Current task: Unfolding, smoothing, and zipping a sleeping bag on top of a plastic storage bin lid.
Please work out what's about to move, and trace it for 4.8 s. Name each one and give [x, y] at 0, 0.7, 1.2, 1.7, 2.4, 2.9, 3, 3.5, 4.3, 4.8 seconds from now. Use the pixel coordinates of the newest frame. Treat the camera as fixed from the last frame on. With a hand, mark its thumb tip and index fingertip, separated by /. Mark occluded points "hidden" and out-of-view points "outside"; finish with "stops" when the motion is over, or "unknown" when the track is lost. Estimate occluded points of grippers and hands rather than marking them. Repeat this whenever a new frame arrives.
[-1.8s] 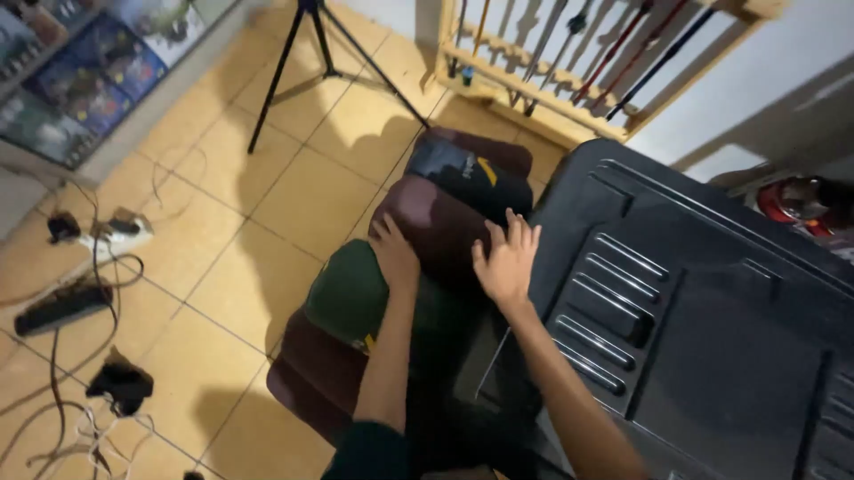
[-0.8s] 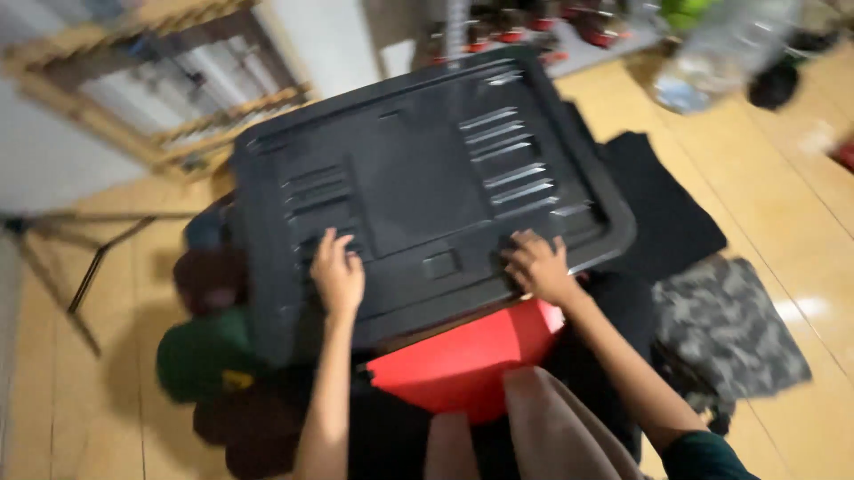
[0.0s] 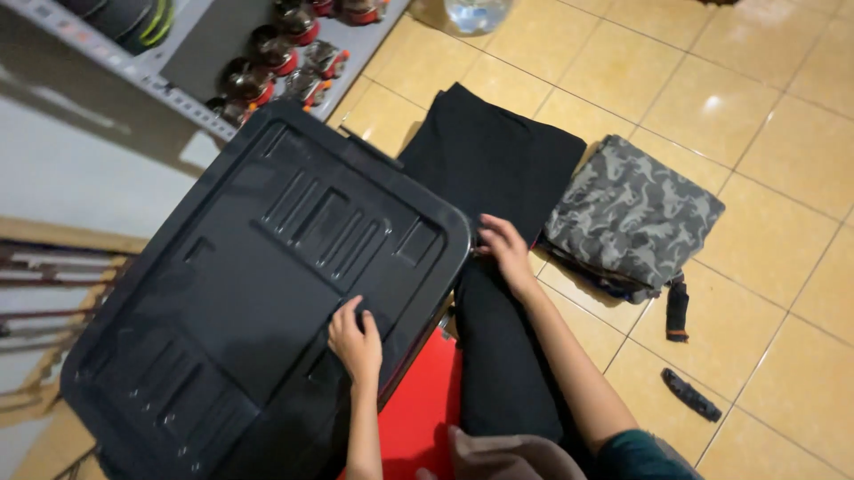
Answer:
black sleeping bag: [491, 160] [487, 161] [524, 119] [624, 187] [259, 362] [266, 378] [280, 367] [292, 354] [296, 353] [282, 373]
left hand: [365, 315]/[360, 299] [450, 209]/[456, 195] [469, 168]/[507, 177] [508, 123]/[496, 117] [241, 474]/outside [230, 455]/[178, 455] [252, 427]/[221, 416] [236, 373]/[212, 360] [250, 370]/[231, 356] outside
right hand: [482, 230]/[481, 215] [501, 200]/[515, 218] [570, 109]/[571, 125] [700, 204]/[709, 195] [352, 325]/[358, 316] [285, 368]/[262, 343] [277, 397]/[250, 375] [249, 363]/[231, 344] [341, 295]/[337, 261] [385, 336]/[372, 322]

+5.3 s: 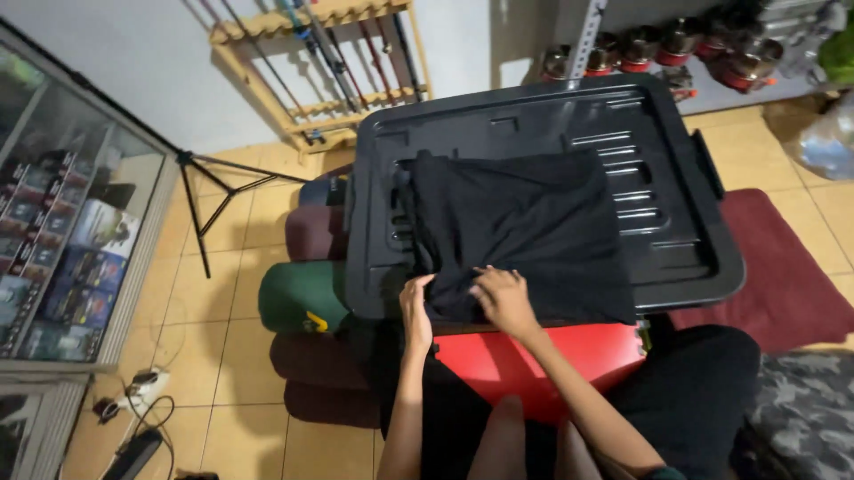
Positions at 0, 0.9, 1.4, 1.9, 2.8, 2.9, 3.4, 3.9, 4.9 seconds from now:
black sleeping bag: [514, 237] [503, 217] [562, 244] [535, 244] [492, 235] [480, 237] [489, 247] [501, 263] [523, 240]
left hand: [417, 283]/[434, 275] [394, 285]/[378, 281] [394, 285]/[362, 300] [424, 260]/[380, 267] [478, 242]/[465, 202] [510, 213]/[496, 187] [520, 303]/[537, 282] [537, 326]/[549, 301] [383, 192]/[369, 167]
right hand: [472, 290]/[473, 285] [625, 193]/[632, 186] [745, 264]/[753, 280] [603, 290]/[617, 288] [585, 299]/[580, 286] [539, 342]/[528, 323] [609, 218]/[609, 214] [554, 203]/[572, 209] [658, 262]/[671, 269]

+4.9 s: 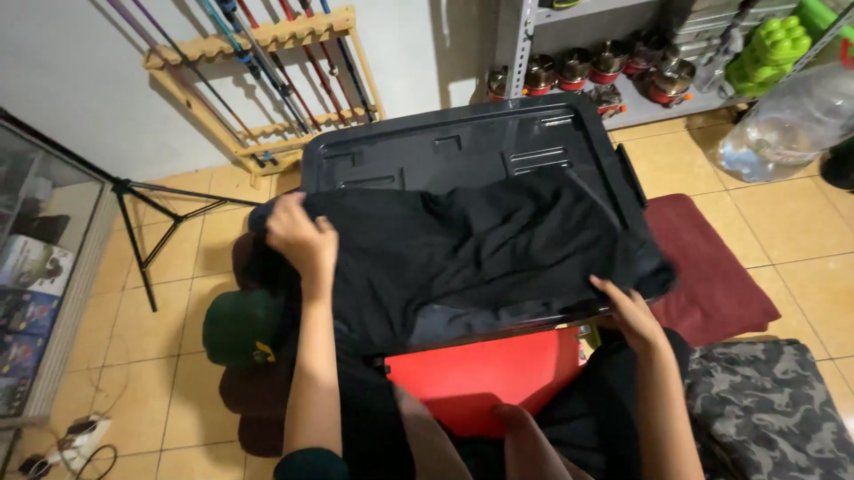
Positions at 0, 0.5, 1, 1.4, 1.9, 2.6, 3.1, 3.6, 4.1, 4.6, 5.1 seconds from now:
black sleeping bag: [460, 260] [447, 262] [445, 260] [463, 265] [469, 268] [461, 255] [456, 257] [451, 268] [457, 293] [462, 307] [478, 301]
left hand: [321, 220]/[302, 197] [397, 352]/[390, 305] [270, 341]/[288, 312] [319, 344]/[310, 311] [462, 276]/[461, 251] [342, 249]/[321, 234] [367, 271]/[344, 253] [291, 336]/[286, 348] [272, 362]/[241, 352] [256, 402]/[247, 364] [210, 339]/[216, 345]
right hand: [586, 273]/[601, 278] [578, 249]/[623, 243] [594, 187]/[601, 169] [679, 259]/[712, 245] [497, 263]/[501, 238] [604, 206]/[621, 184] [590, 222]/[604, 209] [638, 290]/[672, 288] [667, 327]/[690, 313] [682, 336]/[695, 339] [733, 235]/[724, 230]

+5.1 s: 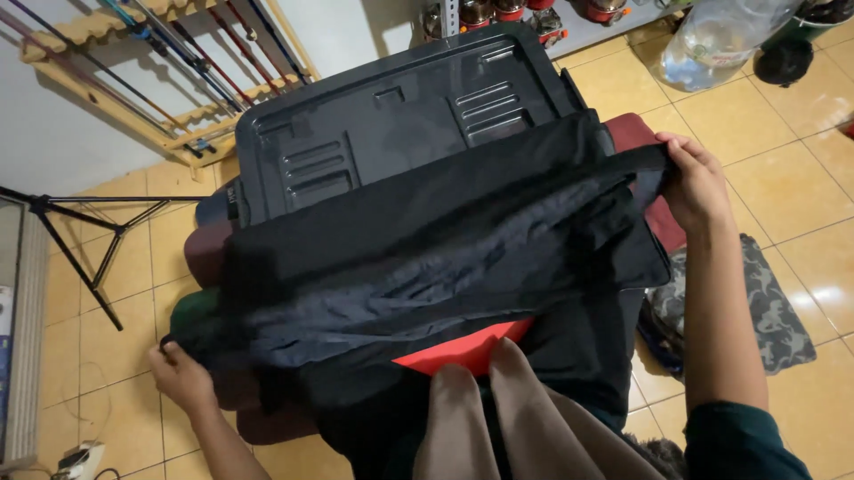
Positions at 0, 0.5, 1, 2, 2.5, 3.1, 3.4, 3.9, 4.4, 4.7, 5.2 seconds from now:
black sleeping bag: [434, 253] [426, 231] [413, 155] [430, 170] [421, 141] [428, 168] [426, 181] [426, 199] [403, 193] [403, 193] [413, 193]
left hand: [165, 346]/[175, 349] [140, 258]/[171, 274] [112, 141]/[140, 141] [332, 156]/[336, 145] [393, 168]/[390, 146] [295, 236]/[280, 217] [242, 291]/[251, 306] [247, 354]/[239, 352] [388, 302]/[383, 281] [490, 291]/[486, 275] [257, 227]/[239, 233]
right hand: [669, 141]/[660, 137] [635, 134]/[630, 127] outside [616, 121]/[619, 128] [407, 161]/[403, 136] [529, 153]/[539, 127] [599, 166]/[603, 162] [640, 232]/[651, 235] [476, 280]/[476, 261] [472, 293]/[466, 267] [535, 258]/[526, 247]

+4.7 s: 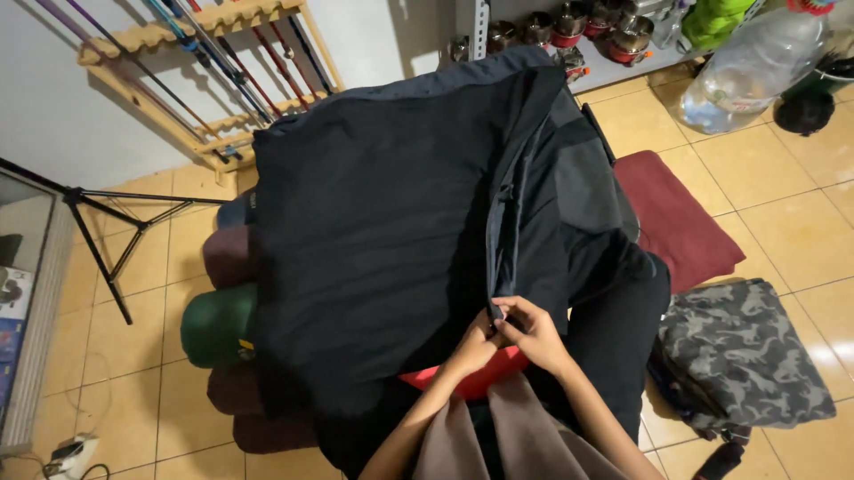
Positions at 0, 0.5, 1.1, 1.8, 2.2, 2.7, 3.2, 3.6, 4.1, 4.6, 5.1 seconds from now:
black sleeping bag: [434, 220] [442, 220] [444, 212] [393, 204] [421, 209] [439, 199] [489, 160] [468, 172] [447, 201] [442, 219] [448, 219]
left hand: [513, 323]/[509, 307] [291, 242]/[273, 247] [360, 270]/[349, 283] [35, 306]/[2, 341] [310, 295]/[297, 274] [502, 191]/[492, 182] [631, 96]/[625, 80] [554, 202]/[564, 184] [278, 335]/[250, 346] [231, 376]/[232, 381] [438, 242]/[427, 219]
right hand: [496, 324]/[490, 298] [559, 294]/[551, 282] [536, 232]/[545, 197] [529, 223]/[538, 193] [557, 218]/[568, 194] [600, 214]/[594, 201] [684, 196]/[683, 190] [662, 208]/[669, 213] [619, 252]/[640, 250] [696, 238]/[711, 242] [456, 252]/[450, 229]

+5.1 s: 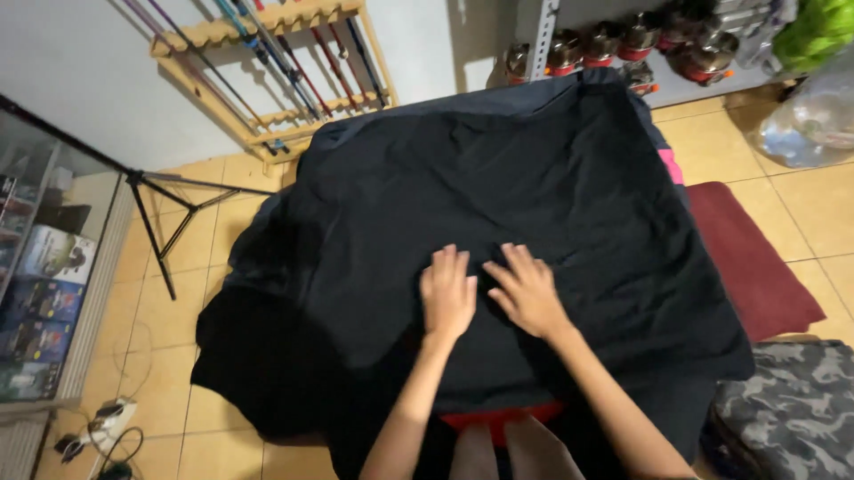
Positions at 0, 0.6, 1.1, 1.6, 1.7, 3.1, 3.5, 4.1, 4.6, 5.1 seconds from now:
black sleeping bag: [487, 253] [478, 239] [481, 209] [486, 191] [476, 191] [481, 230] [482, 242] [486, 287] [483, 289] [478, 293]
left hand: [474, 275]/[465, 251] [412, 273]/[401, 250] [340, 224]/[322, 206] [415, 152]/[401, 125] [360, 159]/[347, 140] [314, 309]/[314, 302] [322, 340]/[313, 290] outside/[298, 427] [339, 371]/[325, 343] [309, 398]/[314, 395]
right hand: [492, 290]/[488, 264] [525, 253]/[531, 225] [624, 194]/[641, 174] [505, 150]/[502, 140] [578, 123]/[577, 108] [623, 257]/[633, 239] [615, 314]/[633, 281] outside/[766, 455] [641, 362]/[650, 352] [675, 386]/[675, 387]

